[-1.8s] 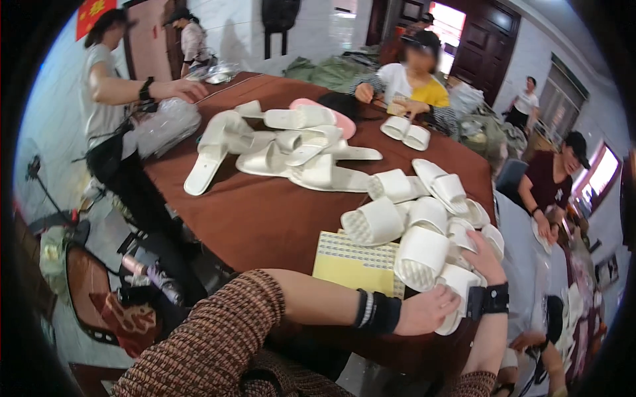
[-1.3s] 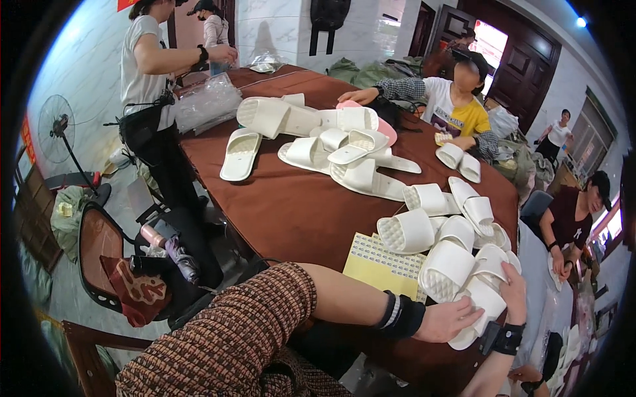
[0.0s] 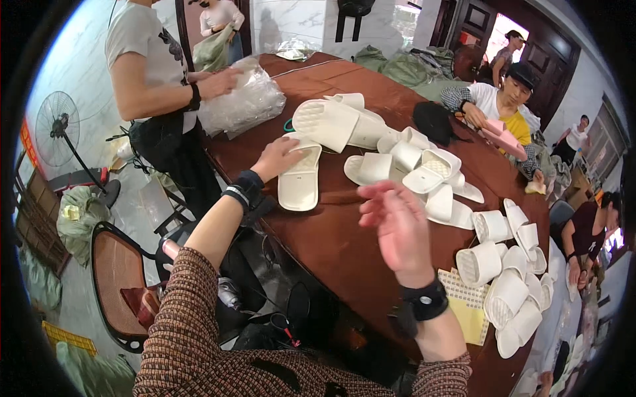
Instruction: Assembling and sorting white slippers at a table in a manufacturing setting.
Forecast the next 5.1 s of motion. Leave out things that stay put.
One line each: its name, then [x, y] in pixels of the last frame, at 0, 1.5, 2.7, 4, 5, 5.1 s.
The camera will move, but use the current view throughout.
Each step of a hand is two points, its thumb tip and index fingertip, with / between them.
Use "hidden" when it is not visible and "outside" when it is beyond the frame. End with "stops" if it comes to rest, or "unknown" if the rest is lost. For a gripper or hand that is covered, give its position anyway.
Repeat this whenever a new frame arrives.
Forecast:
large white slipper: [299, 177] [297, 175] [311, 186] [247, 193] [353, 253] [353, 252]
large white slipper: [338, 125] [338, 125] [338, 125] [311, 127] [407, 283] [407, 281]
left hand: [299, 152]/[297, 143] [299, 152]/[299, 145] [328, 162]/[324, 137] [274, 108]/[272, 117] [410, 209]/[404, 202] [410, 208]/[404, 201]
right hand: [391, 191]/[376, 182] [331, 216]/[320, 215] [326, 220]/[316, 220] [355, 189]/[344, 178] [422, 301]/[414, 291] [422, 300]/[414, 290]

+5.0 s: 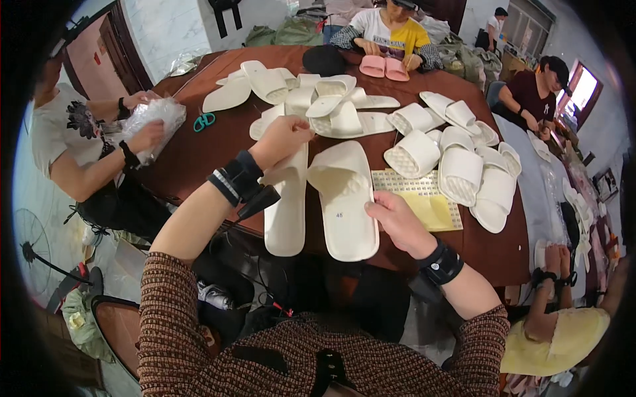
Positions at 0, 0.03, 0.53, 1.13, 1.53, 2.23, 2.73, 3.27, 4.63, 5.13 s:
left hand: [312, 135]/[308, 134] [312, 135]/[308, 133] [273, 204]/[273, 186] [327, 252]/[328, 232] [331, 257]/[332, 232] [330, 259]/[333, 233] [331, 257]/[333, 233] [336, 255]/[338, 229] [351, 234]/[354, 208] [349, 236]/[352, 213]
right hand: [366, 209]/[355, 204] [365, 208]/[354, 203] [375, 228]/[367, 208] [347, 211]/[338, 202] [344, 211]/[337, 202] [361, 204]/[355, 193] stops

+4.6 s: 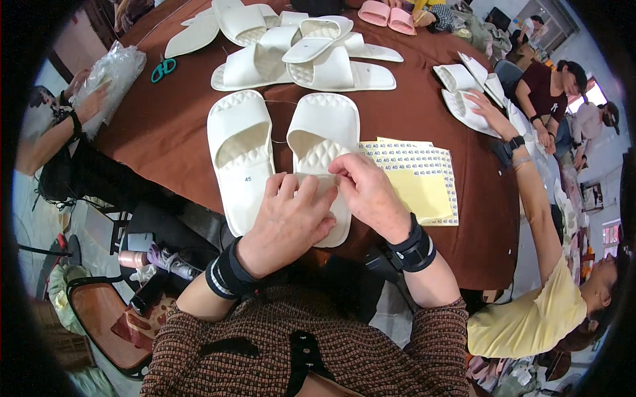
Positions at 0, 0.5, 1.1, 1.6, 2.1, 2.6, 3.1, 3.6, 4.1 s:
small white slipper: [340, 73] [340, 73] [340, 73] [340, 73] [359, 71] [475, 41] [532, 128] [446, 117] [405, 141]
small white slipper: [370, 51] [370, 51] [370, 51] [370, 51] [370, 51] [436, 70] [500, 147] [471, 148] [447, 149]
left hand: [327, 219]/[334, 188] [325, 221]/[330, 194] [325, 216]/[331, 190] [310, 219]/[314, 190] [312, 225]/[315, 196] [308, 222]/[311, 194] [301, 223]/[307, 196] stops
right hand: [343, 176]/[337, 169] [339, 177]/[333, 171] [338, 173]/[335, 168] [363, 100]/[358, 93] [349, 78]/[357, 77] [488, 55]/[488, 62] [540, 143]/[532, 150] [455, 118]/[449, 124] [451, 148]/[451, 133]

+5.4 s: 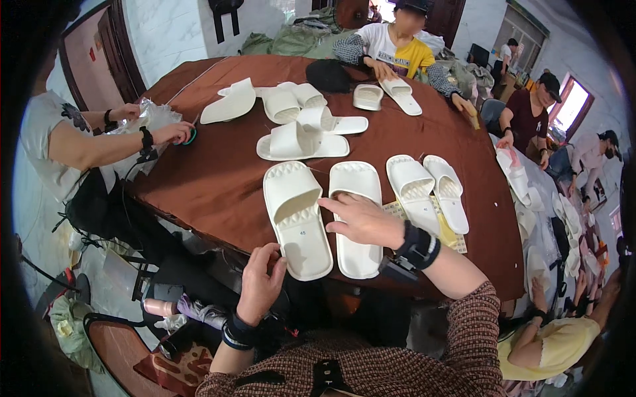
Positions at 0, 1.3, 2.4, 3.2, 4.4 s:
large white slipper: [297, 218] [462, 182] [492, 184] stops
large white slipper: [356, 218] [495, 167] [511, 202] stops
white slipper: [301, 145] [301, 145] [301, 145] [301, 145] [315, 157]
left hand: [283, 261]/[278, 248] [288, 217]/[289, 217] [306, 222]/[305, 220] [292, 223]/[294, 220] [291, 171]/[290, 167]
right hand: [332, 228]/[323, 202] [474, 162]/[472, 162] [543, 256]/[513, 257] [582, 333]/[546, 347] [486, 334]/[489, 329]

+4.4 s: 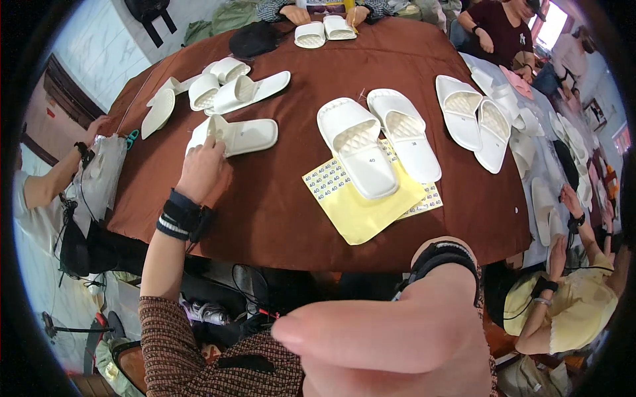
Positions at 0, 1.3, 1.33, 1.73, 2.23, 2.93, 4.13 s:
white slipper: [233, 137] [220, 229] [220, 229] [220, 229] [220, 229] [214, 217] [223, 214]
white slipper: [246, 92] [232, 140] [232, 140] [234, 150] [262, 180] [273, 192] [273, 192]
left hand: [221, 158]/[218, 154] [218, 196]/[231, 165] [218, 194]/[231, 165] [220, 174]/[227, 161] [238, 196]/[237, 191] [251, 249]/[252, 228] [273, 241]/[270, 229]
right hand: outside [545, 298]/[516, 295] [547, 294]/[517, 293] [549, 311]/[518, 311] [546, 290]/[510, 303] [475, 321]/[435, 196] [290, 191]/[281, 181]

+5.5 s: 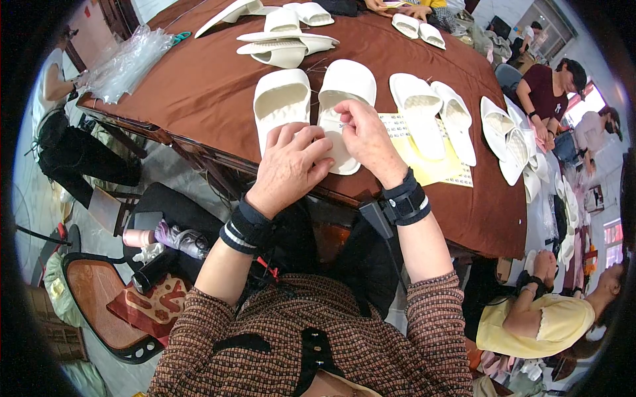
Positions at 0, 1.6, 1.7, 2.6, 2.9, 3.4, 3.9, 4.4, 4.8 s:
left hand: [325, 162]/[328, 145] [325, 160]/[328, 144] [325, 160]/[328, 144] [325, 161]/[328, 144] [324, 161]/[327, 144] [325, 159]/[331, 142] [329, 155]/[340, 139] stops
right hand: [350, 124]/[340, 109] [344, 114]/[339, 108] [343, 114]/[339, 108] [348, 131]/[346, 124] [349, 133]/[346, 128] [350, 132]/[346, 122] stops

